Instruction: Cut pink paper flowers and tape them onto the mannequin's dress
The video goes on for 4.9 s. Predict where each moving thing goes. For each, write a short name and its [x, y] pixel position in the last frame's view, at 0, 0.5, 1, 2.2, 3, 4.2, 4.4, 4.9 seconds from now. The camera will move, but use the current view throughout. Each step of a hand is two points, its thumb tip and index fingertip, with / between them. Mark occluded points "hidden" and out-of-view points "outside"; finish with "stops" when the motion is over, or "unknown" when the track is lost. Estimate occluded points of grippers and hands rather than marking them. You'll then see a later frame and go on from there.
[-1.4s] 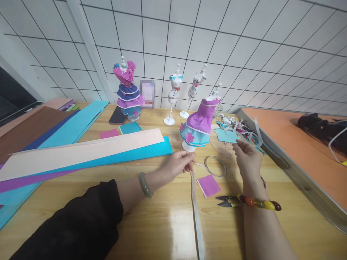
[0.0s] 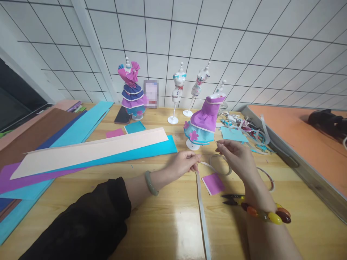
black and yellow thread snips: [235, 199] [235, 199] [235, 199] [235, 199] [235, 199] [218, 170] [218, 170] [213, 163]
long white tape strip: [202, 211] [207, 211] [212, 210] [205, 214] [204, 210] [203, 210] stops
left hand: [202, 155]/[199, 163] [198, 150]/[196, 159] [211, 168]/[209, 162] [211, 175]/[211, 169] [208, 170]/[207, 162] [207, 169]/[206, 159] [206, 167]/[205, 158] [206, 170]/[207, 159]
right hand: [218, 145]/[216, 146] [200, 170]/[202, 179] [207, 182]/[203, 183] [211, 170]/[208, 171] [232, 196]/[226, 188] [209, 170]/[211, 168] [211, 171]/[212, 173] [214, 166]/[216, 170]

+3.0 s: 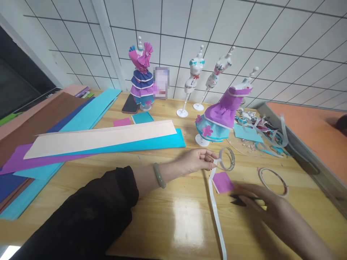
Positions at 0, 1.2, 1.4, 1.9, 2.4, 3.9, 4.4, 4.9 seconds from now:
black and yellow thread snips: [248, 202] [229, 169] [228, 169] [224, 162] [220, 163] [236, 190] [226, 188] [226, 188]
long white tape strip: [215, 209] [214, 210] [213, 209] [212, 210] [211, 211] [205, 204] stops
left hand: [220, 168]/[219, 160] [219, 167]/[217, 156] [218, 165]/[216, 155] [217, 168]/[218, 157] [217, 170]/[221, 160] [217, 163]/[220, 157] [213, 159]/[222, 155] [215, 159]/[222, 155]
right hand: [241, 197]/[235, 188] [219, 168]/[221, 166] [220, 169]/[221, 171] [226, 165]/[226, 168] [222, 163]/[229, 172] [241, 187]/[238, 182] [220, 157]/[218, 162] [220, 158]/[218, 160]

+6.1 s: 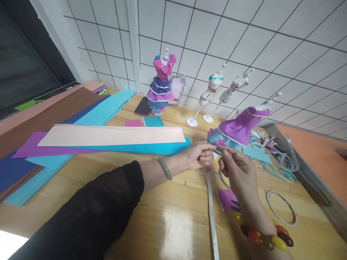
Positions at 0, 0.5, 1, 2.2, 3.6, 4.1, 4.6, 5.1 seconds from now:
left hand: [218, 148]/[209, 151] [215, 146]/[202, 152] [220, 147]/[207, 151] [221, 146]/[219, 150] [211, 146]/[201, 153] stops
right hand: [224, 151]/[217, 149] [224, 149]/[219, 148] [222, 150]/[220, 149] [222, 149]/[220, 151] [293, 162]/[281, 162] [254, 163]/[251, 162] [247, 159]/[246, 163] unknown

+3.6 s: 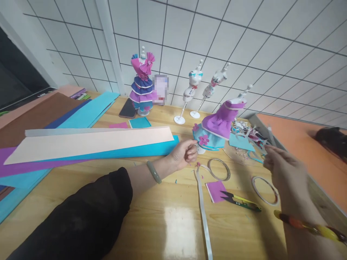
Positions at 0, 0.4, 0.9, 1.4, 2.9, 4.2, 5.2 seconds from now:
left hand: [197, 142]/[188, 150] [197, 141]/[188, 149] [197, 142]/[188, 150] [199, 144]/[189, 151] [200, 142]/[190, 150] [200, 138]/[191, 149] [204, 150]/[195, 153]
right hand: [270, 149]/[261, 149] [240, 153]/[237, 152] [233, 150]/[233, 154] unknown

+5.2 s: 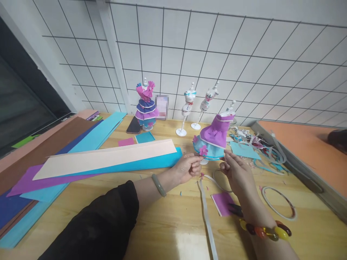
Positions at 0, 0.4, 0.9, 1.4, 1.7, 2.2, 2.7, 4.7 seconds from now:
right hand: [225, 154]/[224, 151] [248, 140]/[249, 132] [229, 107]/[227, 104] [228, 105]/[227, 103] [227, 105]/[226, 102] [227, 106]/[226, 102] [230, 108]/[228, 104] [280, 199]/[279, 213]

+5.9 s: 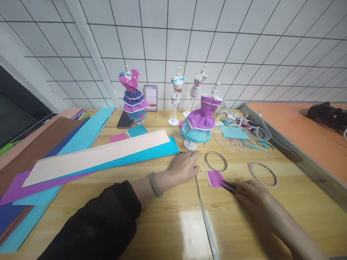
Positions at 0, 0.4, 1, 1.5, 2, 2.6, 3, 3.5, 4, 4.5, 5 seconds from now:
black and yellow thread snips: [232, 188] [248, 191] [259, 195] stops
long white tape strip: [205, 214] [201, 213] [196, 213] [201, 202] [219, 197] [212, 204] [211, 204] [210, 203] [209, 204] [198, 207] [197, 208]
small white tape roll: [216, 162] [216, 162] [216, 162] [220, 146] [216, 146] [211, 154] stops
left hand: [198, 167]/[202, 158] [194, 164]/[203, 158] [199, 168]/[211, 153] [212, 170]/[210, 153] [212, 164]/[209, 151] [212, 167]/[206, 150] [212, 170]/[207, 148] [211, 169]/[208, 150] [210, 166]/[210, 156] [209, 168]/[208, 153] [208, 168]/[208, 153]
right hand: [235, 193]/[230, 187] [245, 190]/[242, 193] [212, 166]/[213, 172] [218, 156]/[218, 158] [213, 159]/[213, 159] [209, 161]/[209, 158] [210, 161]/[208, 160] [210, 165]/[204, 160] [210, 164]/[204, 163] [209, 162]/[203, 160] [208, 165]/[205, 164]

